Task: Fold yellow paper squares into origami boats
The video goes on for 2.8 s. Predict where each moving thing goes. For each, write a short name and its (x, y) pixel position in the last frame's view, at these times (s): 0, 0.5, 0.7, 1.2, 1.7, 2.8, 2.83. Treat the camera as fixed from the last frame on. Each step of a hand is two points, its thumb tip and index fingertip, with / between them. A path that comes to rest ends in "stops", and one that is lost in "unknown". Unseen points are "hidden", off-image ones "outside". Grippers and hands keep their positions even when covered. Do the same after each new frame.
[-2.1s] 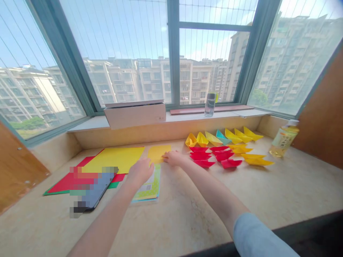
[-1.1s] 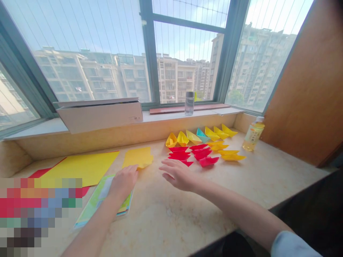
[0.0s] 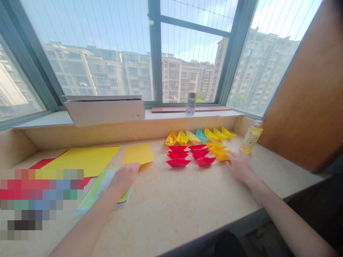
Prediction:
yellow paper square: (139, 155) (139, 155) (140, 155) (140, 156) (141, 156) (166, 174) (167, 174)
left hand: (137, 168)/(138, 172) (139, 167)/(139, 173) (140, 167)/(139, 172) (140, 168)/(139, 174) (140, 168)/(141, 173) (156, 170)/(158, 169) (156, 170)/(158, 170)
right hand: (228, 162)/(225, 156) (213, 166)/(207, 160) (208, 163)/(203, 162) (192, 165)/(187, 161) (185, 162)/(182, 163) (177, 168)/(172, 167) (177, 169)/(172, 167)

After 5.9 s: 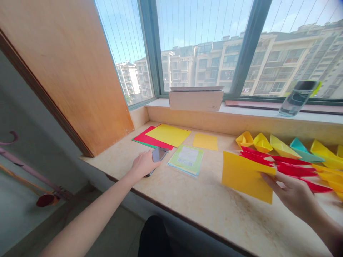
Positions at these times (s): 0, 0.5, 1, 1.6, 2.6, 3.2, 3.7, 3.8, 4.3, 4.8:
yellow paper square: hidden (252, 176) (252, 173) (240, 161) (243, 164) (234, 166) (235, 164) (234, 163) (241, 163) (242, 169)
green origami paper pack: (186, 159) (186, 159) (191, 155) (193, 151) stops
left hand: (161, 162)/(154, 154) (164, 162)/(158, 153) (201, 166)/(199, 160) (227, 153)/(224, 160) (226, 152)/(229, 155) (224, 151)/(232, 155) (231, 157)/(235, 154) (232, 157)/(233, 153) (228, 154)/(226, 152) (230, 155)/(230, 155)

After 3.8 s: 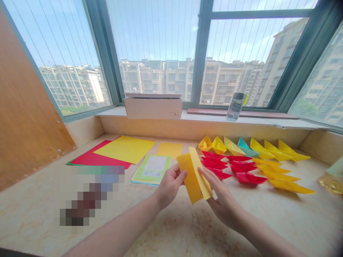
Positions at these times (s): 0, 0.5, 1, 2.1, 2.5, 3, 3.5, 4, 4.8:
yellow paper square: (193, 176) (200, 175) (201, 182) (204, 209) (197, 205) (198, 206) (197, 205) (203, 191) (206, 170)
left hand: (189, 170)/(192, 165) (186, 167)/(186, 164) (187, 168)/(190, 167) (200, 189)/(205, 185) (197, 182)/(200, 185) (198, 181)/(203, 182) (197, 180)/(204, 180) (206, 190)/(203, 196) (211, 177)/(205, 180)
right hand: (205, 191)/(199, 169) (216, 171)/(207, 165) (214, 179)/(206, 172) (205, 184)/(201, 189) (204, 184)/(205, 191) (205, 181)/(206, 188) (208, 176)/(207, 187) (213, 165)/(211, 174) (215, 164)/(212, 173)

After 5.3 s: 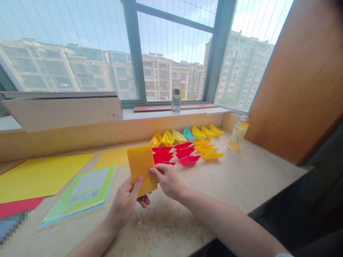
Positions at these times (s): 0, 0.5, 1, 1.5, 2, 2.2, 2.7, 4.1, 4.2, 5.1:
yellow paper square: (142, 171) (139, 167) (131, 178) (146, 197) (147, 206) (146, 207) (152, 203) (147, 180) (145, 177) (133, 181)
left hand: (146, 177)/(146, 184) (140, 178)/(142, 192) (134, 175)/(138, 186) (146, 187)/(143, 204) (140, 185)/(136, 207) (141, 186)/(137, 209) (145, 189)/(145, 210) (144, 186)/(149, 203) (143, 183)/(147, 203) (132, 175)/(137, 192)
right hand: (150, 169)/(151, 178) (147, 171)/(149, 180) (141, 183)/(145, 194) (150, 170)/(153, 178) (153, 172)/(154, 185) (153, 173)/(149, 177) (158, 170)/(155, 174) (152, 172)/(150, 179) (152, 172)/(148, 180) (143, 181)/(143, 195)

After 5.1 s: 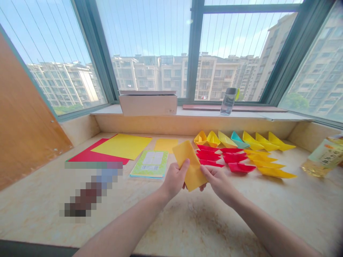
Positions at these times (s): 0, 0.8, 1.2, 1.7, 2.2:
yellow paper square: (190, 165) (191, 166) (196, 174) (200, 182) (200, 177)
left hand: (190, 160)/(191, 175) (192, 163)/(191, 179) (199, 170)/(195, 182) (203, 186)/(199, 197) (203, 174)/(201, 182)
right hand: (200, 167)/(196, 180) (200, 167)/(195, 177) (201, 164)/(203, 175) (212, 164)/(205, 173) (209, 157)/(206, 168)

